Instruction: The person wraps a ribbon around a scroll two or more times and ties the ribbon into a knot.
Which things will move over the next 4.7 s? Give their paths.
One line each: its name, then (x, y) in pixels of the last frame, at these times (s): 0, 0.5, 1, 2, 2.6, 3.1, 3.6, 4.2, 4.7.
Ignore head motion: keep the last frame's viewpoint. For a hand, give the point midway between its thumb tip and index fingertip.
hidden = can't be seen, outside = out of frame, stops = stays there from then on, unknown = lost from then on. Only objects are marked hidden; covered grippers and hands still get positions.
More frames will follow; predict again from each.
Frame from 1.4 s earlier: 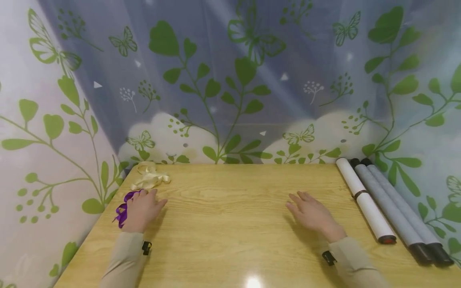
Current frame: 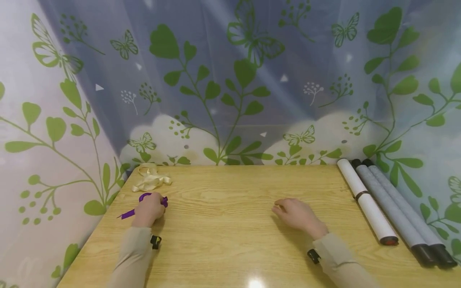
purple satin ribbon: (146, 202) (191, 202) (231, 196) (254, 200) (249, 194) (269, 197) (251, 203) stops
left hand: (166, 204) (201, 189) (237, 184) (222, 204) (218, 202) (198, 200) (166, 200) (211, 196) (187, 199)
right hand: (272, 203) (259, 204) (241, 189) (271, 189) (260, 205) (292, 184) (321, 177) (289, 198) (308, 203)

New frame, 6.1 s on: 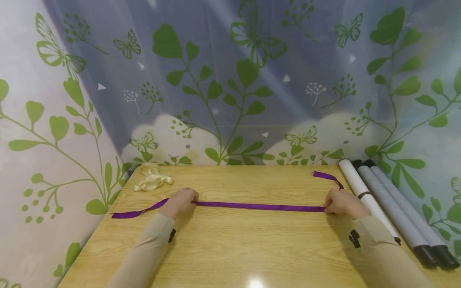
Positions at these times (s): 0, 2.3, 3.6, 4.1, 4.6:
left hand: (197, 202) (212, 200) (216, 202) stops
right hand: (322, 208) (358, 197) (352, 199) (355, 196) (357, 187)

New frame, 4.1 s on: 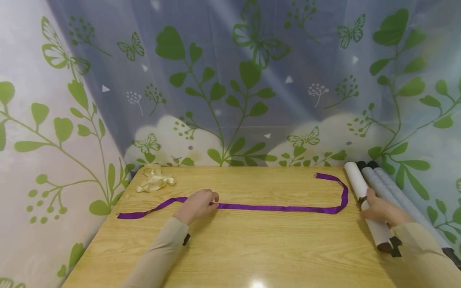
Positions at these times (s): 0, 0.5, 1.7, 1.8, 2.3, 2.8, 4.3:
white rolled scroll with brown band: (366, 203) (367, 195) (313, 191) (307, 192) (288, 196) (268, 200) (258, 201)
left hand: (219, 201) (219, 200) (231, 206) (233, 206) (243, 200) (253, 188) (246, 200)
right hand: (358, 197) (361, 188) (306, 187) (299, 188) (279, 193) (261, 198) (271, 203)

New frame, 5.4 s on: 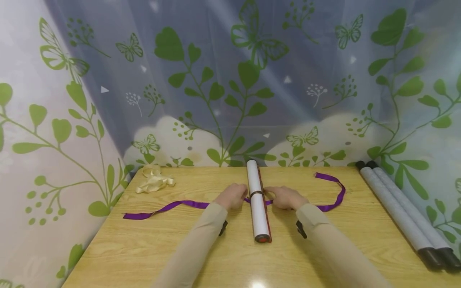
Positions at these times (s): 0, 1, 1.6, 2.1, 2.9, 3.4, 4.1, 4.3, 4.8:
purple satin ribbon: (254, 202) (252, 199) (252, 199) (253, 199) (253, 199) (252, 197) (253, 178) (254, 175) (255, 183)
left hand: (243, 195) (245, 193) (245, 194) (244, 195) (236, 196) (232, 192) (248, 176) (252, 174) (253, 170)
right hand: (268, 191) (266, 190) (267, 193) (266, 192) (274, 195) (276, 187) (259, 170) (252, 172) (252, 172)

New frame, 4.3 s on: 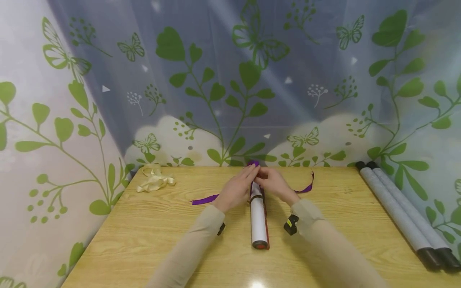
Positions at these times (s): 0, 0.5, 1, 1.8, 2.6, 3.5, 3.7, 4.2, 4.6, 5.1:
purple satin ribbon: (254, 174) (255, 183) (255, 180) (258, 182) (257, 183) (258, 183) (255, 185) (254, 182) (255, 181) (257, 185)
left hand: (253, 174) (254, 170) (248, 166) (254, 183) (252, 180) (253, 180) (251, 174) (234, 165) (227, 170) (215, 178)
right hand: (252, 172) (252, 172) (255, 170) (259, 167) (253, 171) (258, 166) (260, 166) (266, 165) (278, 161) (298, 161)

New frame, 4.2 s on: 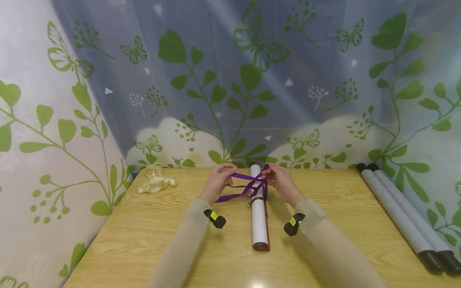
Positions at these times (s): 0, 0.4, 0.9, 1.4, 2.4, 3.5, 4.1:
purple satin ribbon: (255, 183) (256, 182) (258, 187) (258, 192) stops
left hand: (235, 167) (228, 172) (216, 179) (212, 180) (246, 186) (249, 190) (240, 192)
right hand: (267, 166) (279, 162) (298, 163) (312, 168) (283, 185) (262, 190) (270, 192)

